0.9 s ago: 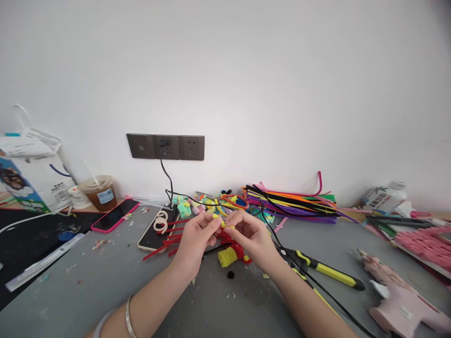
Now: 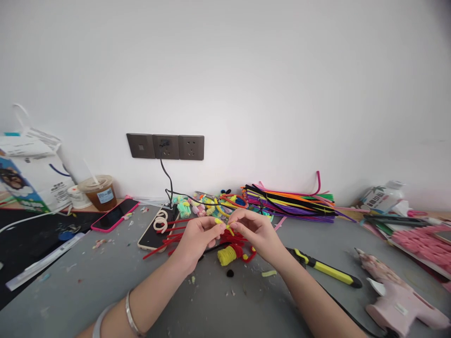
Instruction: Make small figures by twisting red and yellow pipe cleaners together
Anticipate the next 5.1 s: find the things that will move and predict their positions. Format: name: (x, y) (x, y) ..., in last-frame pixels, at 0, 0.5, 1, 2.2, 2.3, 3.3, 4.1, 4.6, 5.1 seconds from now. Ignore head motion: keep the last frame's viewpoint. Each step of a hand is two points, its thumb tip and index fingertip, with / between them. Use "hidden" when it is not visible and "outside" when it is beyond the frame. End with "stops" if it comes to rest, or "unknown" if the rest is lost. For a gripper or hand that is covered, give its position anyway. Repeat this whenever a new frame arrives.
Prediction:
short folded yellow pipe cleaner: (224, 224) (227, 229) (232, 254) (226, 225) (226, 223) (226, 226) (229, 239) (229, 236) (226, 227)
left hand: (228, 222)/(225, 232) (234, 231)/(229, 239) (241, 267)/(238, 269) (231, 230)/(221, 233) (230, 229)/(219, 232) (232, 234)/(223, 237) (233, 247)/(224, 255) (233, 237)/(223, 244) (231, 228)/(217, 237)
right hand: (231, 222)/(230, 227) (234, 227)/(235, 234) (235, 258)/(226, 251) (230, 224)/(232, 229) (229, 226)/(231, 229) (232, 228)/(235, 234) (230, 240)/(227, 238) (230, 233)/(231, 236) (231, 229)/(228, 227)

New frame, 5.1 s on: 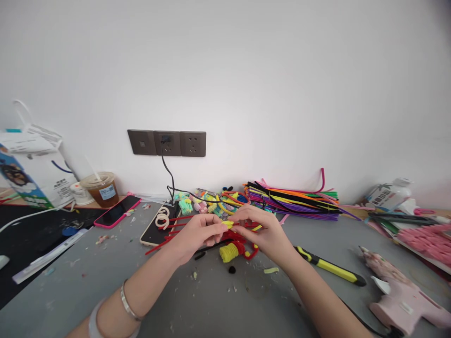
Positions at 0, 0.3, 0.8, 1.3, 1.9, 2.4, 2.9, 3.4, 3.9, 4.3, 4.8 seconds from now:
short folded yellow pipe cleaner: (228, 223) (227, 222) (227, 221) (232, 222) (228, 219) (223, 219) (226, 220) (227, 219) (232, 217) (232, 217) (224, 214)
left hand: (234, 224)/(219, 234) (234, 223)/(217, 232) (231, 223)/(220, 229) (233, 221)/(229, 231) (230, 220)/(225, 227) (226, 217)/(222, 221) (227, 219)/(223, 218) (230, 219)/(221, 224) (227, 218)/(228, 222) (228, 219)/(227, 223) (223, 213)/(222, 216)
right hand: (233, 226)/(231, 224) (233, 224)/(230, 225) (233, 223)/(230, 224) (231, 219)/(236, 227) (232, 223)/(233, 228) (228, 226)/(232, 233) (227, 226)/(232, 229) (230, 221)/(234, 226) (232, 219)/(235, 224) (232, 220)/(236, 226) (229, 219)/(229, 223)

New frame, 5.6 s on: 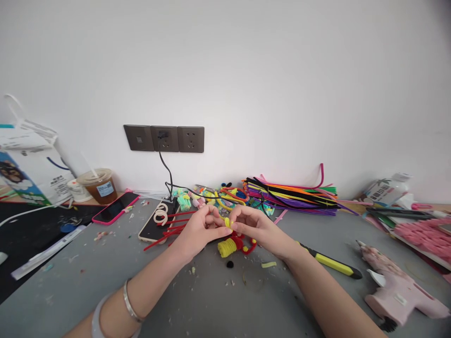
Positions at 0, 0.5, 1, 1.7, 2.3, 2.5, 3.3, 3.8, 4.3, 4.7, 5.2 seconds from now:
short folded yellow pipe cleaner: (228, 223) (231, 238) (231, 226) (227, 220) (229, 217) (228, 216) (228, 216) (228, 218) (227, 220) (244, 201) (262, 187)
coiled yellow and red pipe cleaner figure: (230, 246) (230, 246) (230, 246) (230, 246) (230, 246) (230, 246) (230, 246) (230, 246) (230, 246) (231, 246) (228, 228)
left hand: (232, 227)/(216, 219) (236, 245)/(221, 229) (230, 220)/(230, 229) (235, 222)/(223, 234) (233, 217)/(225, 231) (232, 217)/(225, 230) (232, 216)/(225, 230) (231, 218)/(226, 228) (226, 213)/(227, 229) (234, 240)/(224, 242) (232, 234)/(225, 228)
right hand: (230, 224)/(234, 227) (233, 238)/(229, 238) (235, 224)/(234, 223) (231, 219)/(229, 222) (235, 215)/(231, 220) (234, 215)/(231, 219) (234, 214)/(233, 220) (233, 217)/(230, 218) (233, 217)/(233, 221) (250, 202)/(250, 205) (264, 190)/(266, 193)

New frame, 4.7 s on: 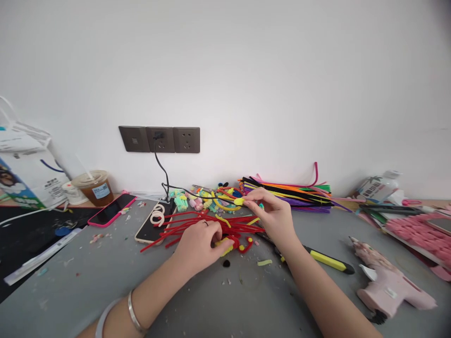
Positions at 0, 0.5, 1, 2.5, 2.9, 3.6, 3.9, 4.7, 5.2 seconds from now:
short folded yellow pipe cleaner: (239, 201) (257, 186) (236, 199) (249, 191) (236, 201) (230, 214) (228, 215) (228, 216) (235, 204)
coiled yellow and red pipe cleaner figure: (228, 245) (223, 228) (220, 218) (212, 216) (213, 218) (230, 227) (232, 226) (233, 227) (223, 232)
left hand: (231, 240)/(221, 242) (228, 233)/(222, 228) (225, 219)/(215, 217) (215, 219)/(212, 210) (214, 221)/(215, 212) (231, 226)/(230, 218) (233, 227)/(231, 215) (234, 229)/(230, 216) (221, 219)/(221, 218)
right hand: (245, 201)/(245, 204) (259, 190)/(261, 192) (239, 199)/(241, 204) (252, 192)/(256, 198) (239, 201)/(244, 206) (234, 213)/(237, 218) (233, 214)/(235, 218) (234, 216)/(236, 219) (238, 204)/(243, 209)

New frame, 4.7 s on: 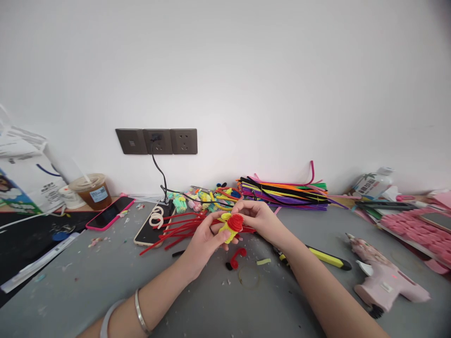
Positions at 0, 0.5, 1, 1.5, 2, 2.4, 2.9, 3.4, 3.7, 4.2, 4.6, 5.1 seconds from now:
short folded yellow pipe cleaner: (226, 216) (233, 204) (236, 206) (222, 226) (204, 206) hidden hidden hidden hidden hidden hidden hidden
coiled yellow and red pipe cleaner figure: (231, 227) (222, 232) (223, 244) (226, 252) (217, 265) stops
left hand: (232, 229)/(228, 216) (219, 220)/(220, 218) (225, 232)/(220, 232) (227, 231)/(222, 233) (204, 210)/(203, 220) (198, 207)/(195, 219) (206, 213)/(203, 227) (207, 212)/(203, 230) (206, 212)/(203, 230) (207, 212)/(204, 230) (207, 213)/(204, 229) (210, 217)/(209, 209)
right hand: (232, 216)/(234, 219) (236, 204)/(241, 209) (236, 206)/(246, 209) (226, 225)/(229, 228) (232, 211)/(233, 221) (228, 225)/(230, 228) (258, 192)/(253, 192) (250, 201)/(241, 190) (252, 197)/(245, 186) (246, 200)/(241, 185) (254, 195)/(247, 179) (234, 212)/(216, 201)

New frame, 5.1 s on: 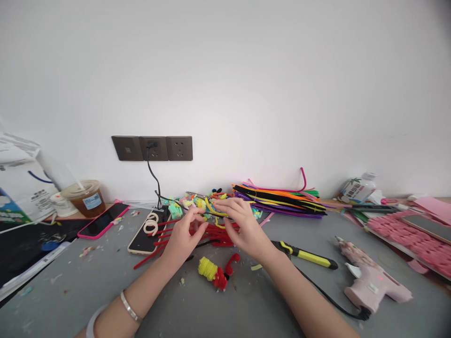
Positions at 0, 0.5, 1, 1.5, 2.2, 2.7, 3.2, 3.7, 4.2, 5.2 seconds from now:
long yellow pipe cleaner: (255, 207) (255, 225) (251, 205) (202, 177) (244, 202) (240, 243) (236, 267) (238, 273) (242, 276) (237, 202)
left hand: (205, 223)/(205, 215) (209, 221)/(211, 220) (212, 223)/(211, 229) (149, 183)/(149, 184) (200, 218)/(199, 222) (200, 214)/(199, 214) (204, 220)/(203, 216) (204, 218)/(205, 219) (202, 215)/(200, 222) (191, 205)/(189, 210)
right hand: (228, 218)/(211, 207) (220, 225)/(209, 223) (269, 212)/(268, 213) (270, 208)/(274, 212) (249, 196)/(240, 199) (242, 198)/(248, 221) (217, 222)/(228, 250) (214, 230)/(225, 259) (217, 223)/(212, 254) (240, 199)/(246, 223)

